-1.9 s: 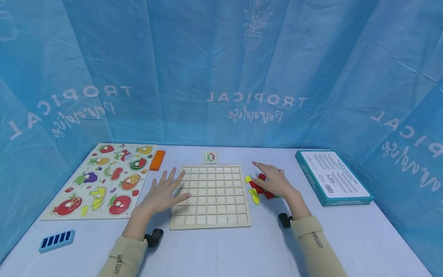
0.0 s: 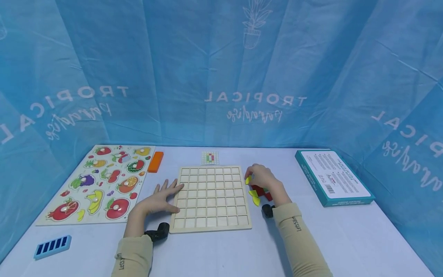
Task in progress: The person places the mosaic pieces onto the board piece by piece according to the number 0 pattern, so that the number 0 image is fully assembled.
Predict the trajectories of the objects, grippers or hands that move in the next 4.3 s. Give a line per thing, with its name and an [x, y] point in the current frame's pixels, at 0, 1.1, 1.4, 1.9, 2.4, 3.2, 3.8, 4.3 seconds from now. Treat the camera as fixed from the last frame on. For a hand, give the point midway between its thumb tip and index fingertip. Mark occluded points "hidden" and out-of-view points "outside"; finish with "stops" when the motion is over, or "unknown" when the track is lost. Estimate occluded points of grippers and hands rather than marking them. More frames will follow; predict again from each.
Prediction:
yellow quarter-circle mosaic piece: [248, 180] [237, 173] [230, 171] [216, 171] [207, 174] [202, 177] stops
right hand: [242, 181] [231, 171] [224, 168] [212, 169] [203, 171] [199, 175] stops

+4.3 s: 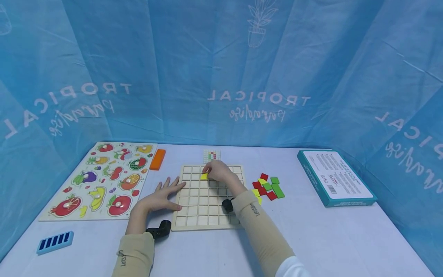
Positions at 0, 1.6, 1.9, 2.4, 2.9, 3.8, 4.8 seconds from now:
yellow quarter-circle mosaic piece: [262, 181] [262, 181] [262, 181] [262, 181] [262, 182] [255, 174] [235, 169]
right hand: [201, 174] [238, 170] [244, 172] [253, 179] [254, 181] [248, 170] [231, 167]

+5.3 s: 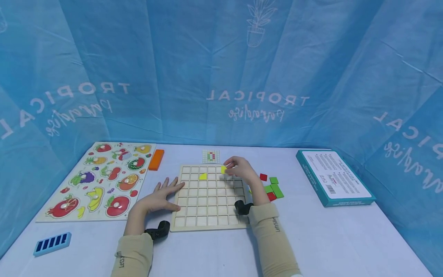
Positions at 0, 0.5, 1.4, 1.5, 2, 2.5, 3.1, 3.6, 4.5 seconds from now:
yellow quarter-circle mosaic piece: [224, 169] [221, 174] stops
right hand: [220, 168] [217, 172] [217, 175] [217, 175] [217, 175] [221, 170] [231, 169] [241, 168] [256, 170]

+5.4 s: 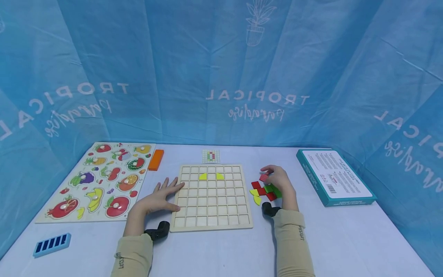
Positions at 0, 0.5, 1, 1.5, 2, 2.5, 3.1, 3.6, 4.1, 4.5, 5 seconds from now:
red square mosaic piece: [264, 177] [263, 175] [255, 171] [251, 169] [248, 170] [243, 170] [231, 170] [221, 171] [215, 173] [212, 175] [212, 176]
right hand: [258, 176] [256, 173] [250, 169] [247, 169] [243, 169] [238, 168] [226, 169] [217, 169] [211, 171] stops

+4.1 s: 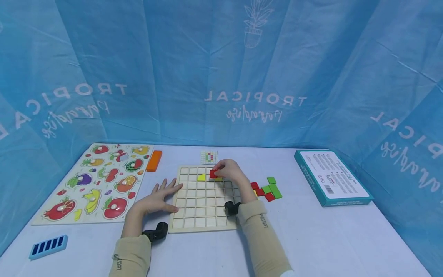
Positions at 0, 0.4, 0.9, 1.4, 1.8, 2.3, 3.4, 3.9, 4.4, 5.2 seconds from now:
right hand: [209, 172] [208, 173] [208, 174] [208, 175] [207, 173] [211, 170] [234, 170] [244, 172] [247, 178] [249, 183]

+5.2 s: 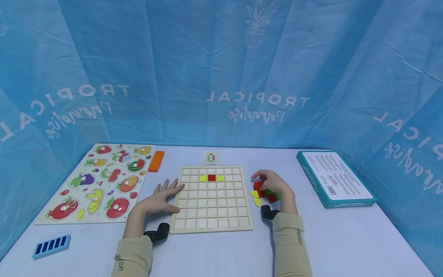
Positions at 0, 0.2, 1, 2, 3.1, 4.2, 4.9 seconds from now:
red square mosaic piece: [258, 185] [257, 185] [248, 176] [230, 178] [221, 185] stops
right hand: [251, 184] [250, 183] [243, 172] [226, 176] [219, 182] [221, 178] [234, 179]

